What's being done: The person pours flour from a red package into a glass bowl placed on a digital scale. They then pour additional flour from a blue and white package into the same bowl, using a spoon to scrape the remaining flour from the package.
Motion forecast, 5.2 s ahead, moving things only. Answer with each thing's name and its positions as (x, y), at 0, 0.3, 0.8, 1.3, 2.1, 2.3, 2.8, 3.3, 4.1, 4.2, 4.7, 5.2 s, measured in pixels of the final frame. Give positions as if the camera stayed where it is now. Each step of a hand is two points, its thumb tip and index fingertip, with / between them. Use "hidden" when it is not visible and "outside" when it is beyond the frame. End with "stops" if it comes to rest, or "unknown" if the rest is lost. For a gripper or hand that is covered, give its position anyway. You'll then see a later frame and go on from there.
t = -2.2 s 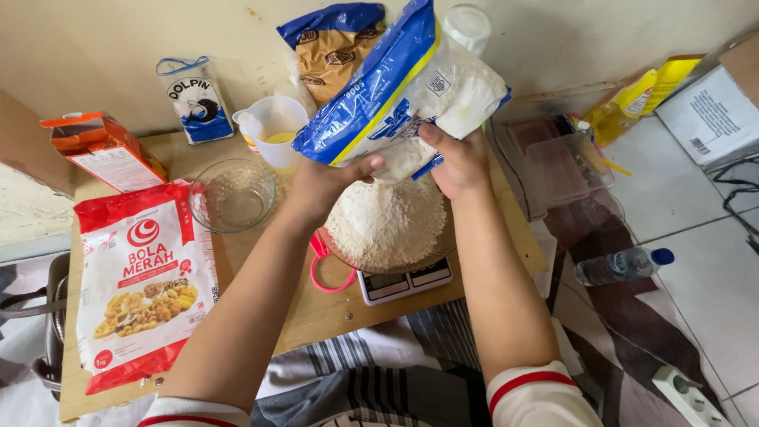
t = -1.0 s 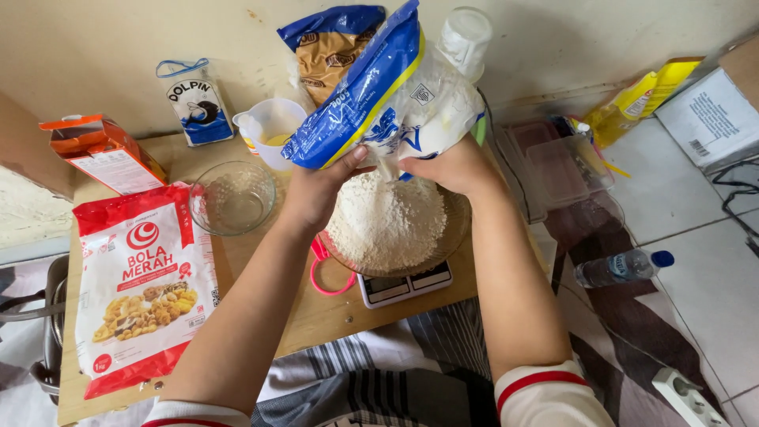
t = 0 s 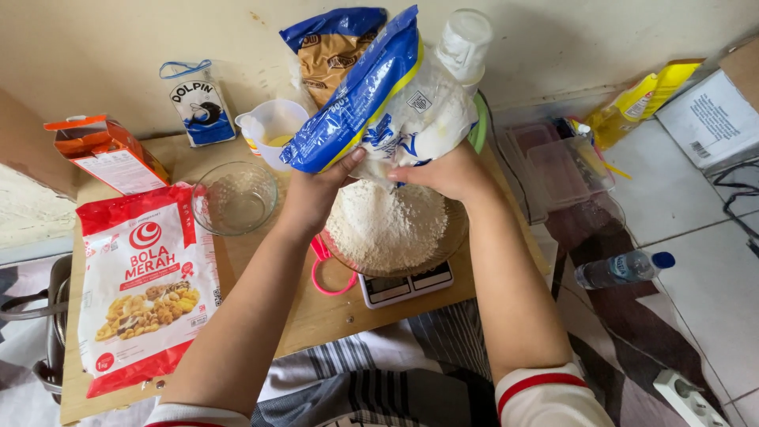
blue and white flour bag: (385, 102) (385, 105) (387, 104) (404, 104) (403, 102) (402, 102) (399, 101) (402, 102) (403, 100) (403, 98) (402, 100) (385, 104)
left hand: (370, 150)/(352, 131) (372, 150)/(355, 133) (370, 147)/(356, 132) (389, 148)/(373, 121) (399, 160)/(370, 121) (400, 165)/(370, 121) (382, 163)/(361, 125) (378, 164)/(359, 126) (397, 165)/(374, 125) (395, 155)/(370, 123) (402, 169)/(385, 129) (399, 156)/(375, 133)
right hand: (382, 180)/(412, 119) (384, 169)/(410, 117) (381, 162)/(408, 105) (425, 118)/(428, 71) (411, 124)/(422, 75) (415, 117)/(423, 74) (415, 118)/(424, 76) (413, 122)/(422, 76) (412, 115)/(423, 72) (410, 116)/(422, 74) (409, 117)/(421, 72) (393, 116)/(414, 80)

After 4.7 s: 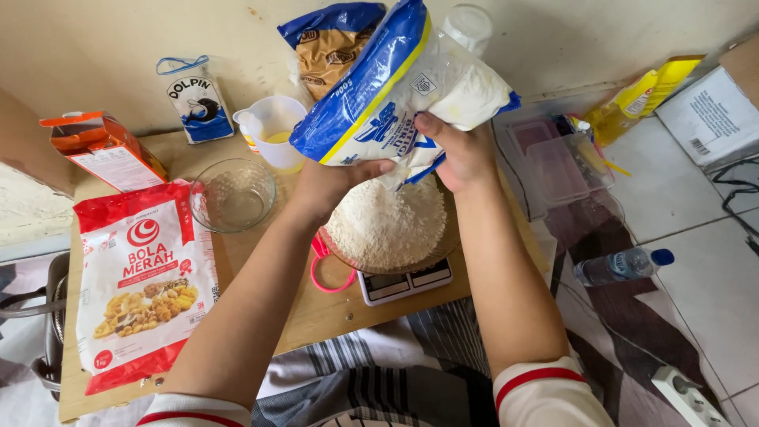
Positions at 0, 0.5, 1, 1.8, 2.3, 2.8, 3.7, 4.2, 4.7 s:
blue and white flour bag: (401, 95) (384, 100) (367, 97) (358, 99) (360, 100) (359, 100) (360, 101) (361, 102) (368, 101)
left hand: (401, 165)/(384, 125) (399, 152)/(374, 129) (377, 142)/(355, 131) (368, 140)/(351, 135) (371, 141)/(354, 136) (372, 139)/(357, 135) (372, 141)/(358, 135) (374, 143)/(358, 137) (379, 148)/(360, 138)
right hand: (408, 112)/(420, 67) (392, 112)/(413, 76) (361, 102)/(387, 82) (360, 104)/(376, 86) (364, 104)/(379, 86) (361, 104)/(376, 86) (362, 104)/(377, 85) (367, 113)/(381, 83) (373, 138)/(386, 87)

